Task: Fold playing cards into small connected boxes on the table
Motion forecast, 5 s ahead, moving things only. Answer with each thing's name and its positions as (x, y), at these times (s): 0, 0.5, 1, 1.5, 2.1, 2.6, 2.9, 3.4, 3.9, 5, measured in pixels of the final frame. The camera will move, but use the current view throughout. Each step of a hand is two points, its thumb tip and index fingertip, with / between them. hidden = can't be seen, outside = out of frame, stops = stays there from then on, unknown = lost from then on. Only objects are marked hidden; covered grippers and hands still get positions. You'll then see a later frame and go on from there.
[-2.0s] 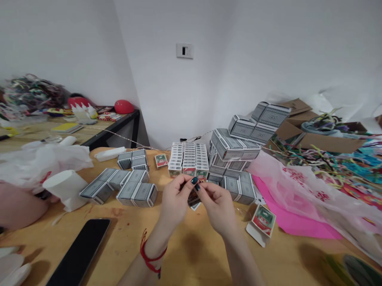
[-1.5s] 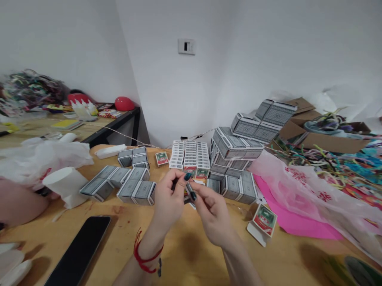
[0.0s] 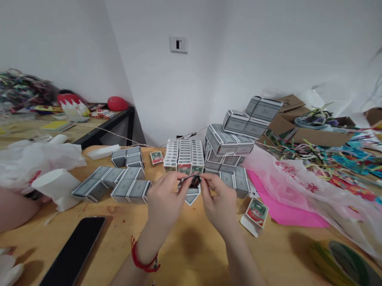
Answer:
left hand: (189, 179)/(187, 179) (184, 181)/(191, 175) (183, 181)/(191, 176) (187, 183)/(193, 179) (184, 180)/(191, 175) (184, 179)/(190, 176) (180, 179)/(189, 175) (186, 179)/(187, 176) (177, 178)/(186, 174) (189, 178)/(187, 167)
right hand: (203, 182)/(197, 178) (201, 180)/(199, 178) (200, 181)/(197, 177) (199, 182)/(195, 178) (195, 182)/(200, 169) (198, 181)/(199, 174) (203, 181)/(196, 175) (200, 182)/(196, 180) (201, 183)/(196, 179) (199, 176)/(199, 176)

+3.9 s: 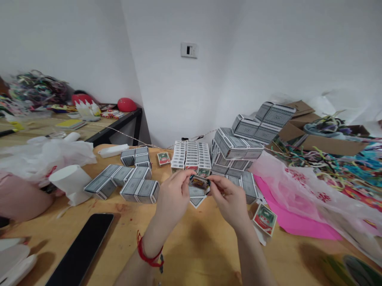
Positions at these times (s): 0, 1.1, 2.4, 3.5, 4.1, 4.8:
folded gray-backed playing card: (199, 183) (200, 178) (200, 183) (206, 186) (201, 180) (201, 185)
folded gray-backed playing card: hidden (205, 186) hidden hidden (207, 173) (207, 192)
left hand: (187, 179)/(196, 175) (198, 180)/(197, 169) (195, 180)/(201, 178) (198, 185)/(205, 182) (198, 182)/(197, 166) (192, 176)/(197, 169)
right hand: (211, 185)/(205, 181) (209, 178)/(208, 178) (201, 187)/(206, 168) (218, 185)/(210, 184) (213, 181)/(213, 170) (212, 177)/(202, 179)

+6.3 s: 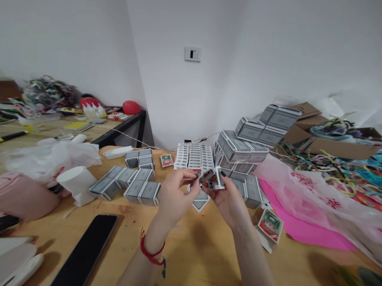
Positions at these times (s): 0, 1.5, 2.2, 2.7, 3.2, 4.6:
folded gray-backed playing card: (206, 176) (200, 184) (198, 187) (198, 189) (206, 189) (201, 185)
folded gray-backed playing card: (215, 181) (207, 184) (202, 190) (206, 187) (210, 185) (211, 185)
left hand: (196, 183)/(195, 179) (206, 195)/(208, 170) (198, 197)/(205, 175) (197, 198)/(202, 179) (202, 203)/(208, 179) (207, 203)/(206, 179)
right hand: (221, 176)/(213, 175) (211, 180)/(211, 176) (203, 183)/(200, 176) (199, 186)/(200, 177) (203, 187)/(202, 183) (214, 196)/(216, 163)

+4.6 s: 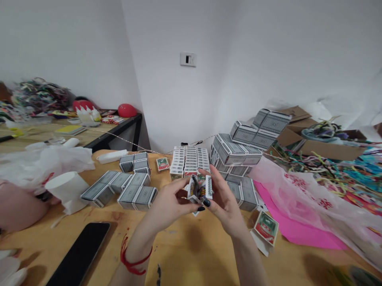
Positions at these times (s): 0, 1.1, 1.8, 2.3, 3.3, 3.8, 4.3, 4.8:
folded gray-backed playing card: (196, 189) (196, 194) (196, 184) (199, 186) (193, 182) (197, 182) (200, 188) (200, 195)
folded gray-backed playing card: (207, 188) (200, 194) (200, 185) (202, 189) (198, 184) hidden hidden hidden
left hand: (202, 208)/(201, 182) (199, 212)/(207, 190) (192, 192)/(197, 172) (192, 193)/(202, 174) (188, 190)/(194, 170) (189, 192)/(197, 170) (198, 185)/(199, 185) (203, 188)/(201, 196)
right hand: (209, 200)/(211, 167) (196, 206)/(202, 172) (202, 187)/(195, 186) (205, 187)/(199, 193) (198, 192)/(194, 190) (199, 190)/(198, 196) (206, 184)/(200, 195) (210, 184)/(207, 195)

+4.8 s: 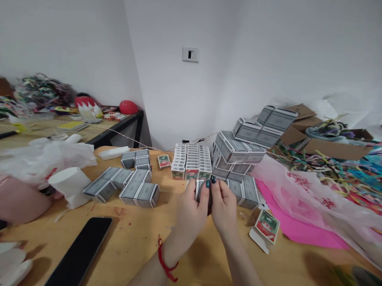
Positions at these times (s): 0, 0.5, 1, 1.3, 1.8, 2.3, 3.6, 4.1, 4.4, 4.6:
folded gray-backed playing card: (202, 192) (205, 195) (206, 194) (204, 195) (183, 181) (179, 199) hidden (180, 204) stops
folded gray-backed playing card: hidden hidden hidden hidden (210, 184) (197, 189) hidden hidden hidden hidden
red ace playing card: hidden hidden hidden hidden hidden hidden (213, 177) (208, 184) (212, 182) (213, 184)
two of hearts playing card: hidden hidden hidden hidden hidden hidden (201, 193) (199, 183) (203, 184) (203, 185)
left hand: (206, 185)/(203, 193) (200, 180)/(201, 197) (202, 182)/(201, 199) (198, 181)/(199, 204) (180, 179)/(177, 188) (172, 192)/(170, 193) (193, 189)/(194, 188) (191, 180)/(189, 181) (195, 183)/(192, 171) (194, 181)/(195, 178)
right hand: (213, 182)/(209, 193) (215, 185)/(208, 195) (216, 183)/(210, 198) (215, 181)/(212, 203) (210, 181)/(207, 186) (204, 204)/(197, 193) (220, 179)/(219, 175) (213, 182)/(209, 177) (211, 181)/(209, 181) (211, 181)/(208, 180)

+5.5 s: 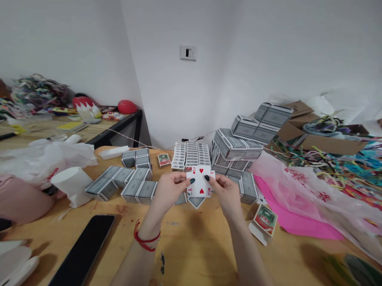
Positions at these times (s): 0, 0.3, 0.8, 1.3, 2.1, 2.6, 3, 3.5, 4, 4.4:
left hand: (193, 182)/(194, 176) (193, 182)/(193, 176) (193, 182)/(193, 177) (193, 183)/(193, 177) (193, 183)/(194, 178) (189, 183)/(193, 179) (195, 182)/(200, 178) (200, 181)/(199, 182) (195, 179)/(194, 184) (192, 176)/(190, 185)
right hand: (208, 177)/(206, 178) (208, 178)/(206, 178) (208, 178)/(206, 179) (206, 179)/(205, 179) (204, 183)/(201, 180) (205, 183)/(202, 179) (207, 182)/(204, 178) (205, 182)/(203, 181) (203, 183)/(201, 180) (201, 183)/(199, 178)

